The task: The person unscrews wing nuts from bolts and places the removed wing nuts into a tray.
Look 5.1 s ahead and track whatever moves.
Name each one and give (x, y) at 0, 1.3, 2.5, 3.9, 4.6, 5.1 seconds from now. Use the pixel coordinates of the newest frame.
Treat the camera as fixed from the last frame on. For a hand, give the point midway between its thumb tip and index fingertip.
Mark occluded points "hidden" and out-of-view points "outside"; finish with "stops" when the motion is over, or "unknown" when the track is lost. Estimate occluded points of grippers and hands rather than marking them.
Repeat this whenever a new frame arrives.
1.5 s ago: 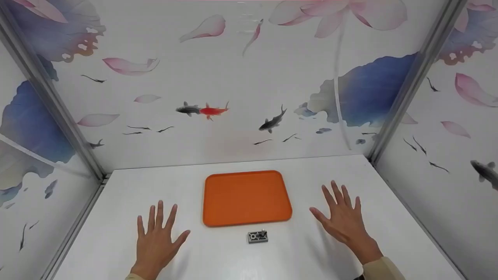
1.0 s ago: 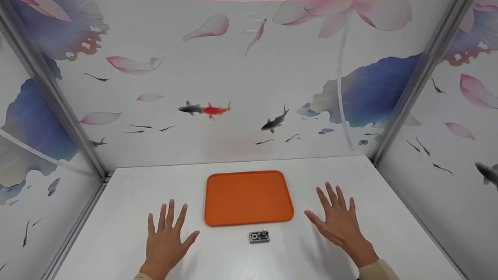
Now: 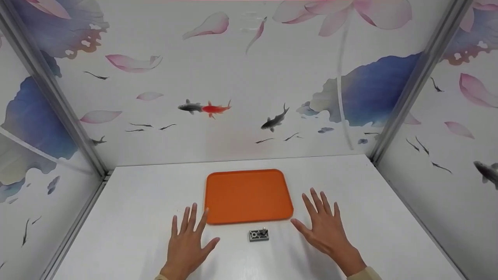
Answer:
left hand: (218, 225) (242, 235) (255, 241) (259, 238) stops
right hand: (301, 207) (287, 216) (278, 224) (271, 230) stops

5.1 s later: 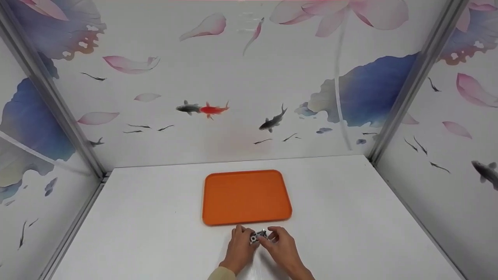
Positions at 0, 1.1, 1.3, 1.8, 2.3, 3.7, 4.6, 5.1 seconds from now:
gray perforated block with bolt: (258, 236) (253, 233) (252, 230) (251, 229) stops
small metal wing nut: (262, 233) (261, 228) (260, 227) (259, 225) (260, 222) stops
left hand: (260, 239) (258, 234) (257, 232) (257, 230) stops
right hand: (266, 232) (263, 229) (261, 226) (260, 226) (260, 225) (261, 223) (267, 223) (266, 223)

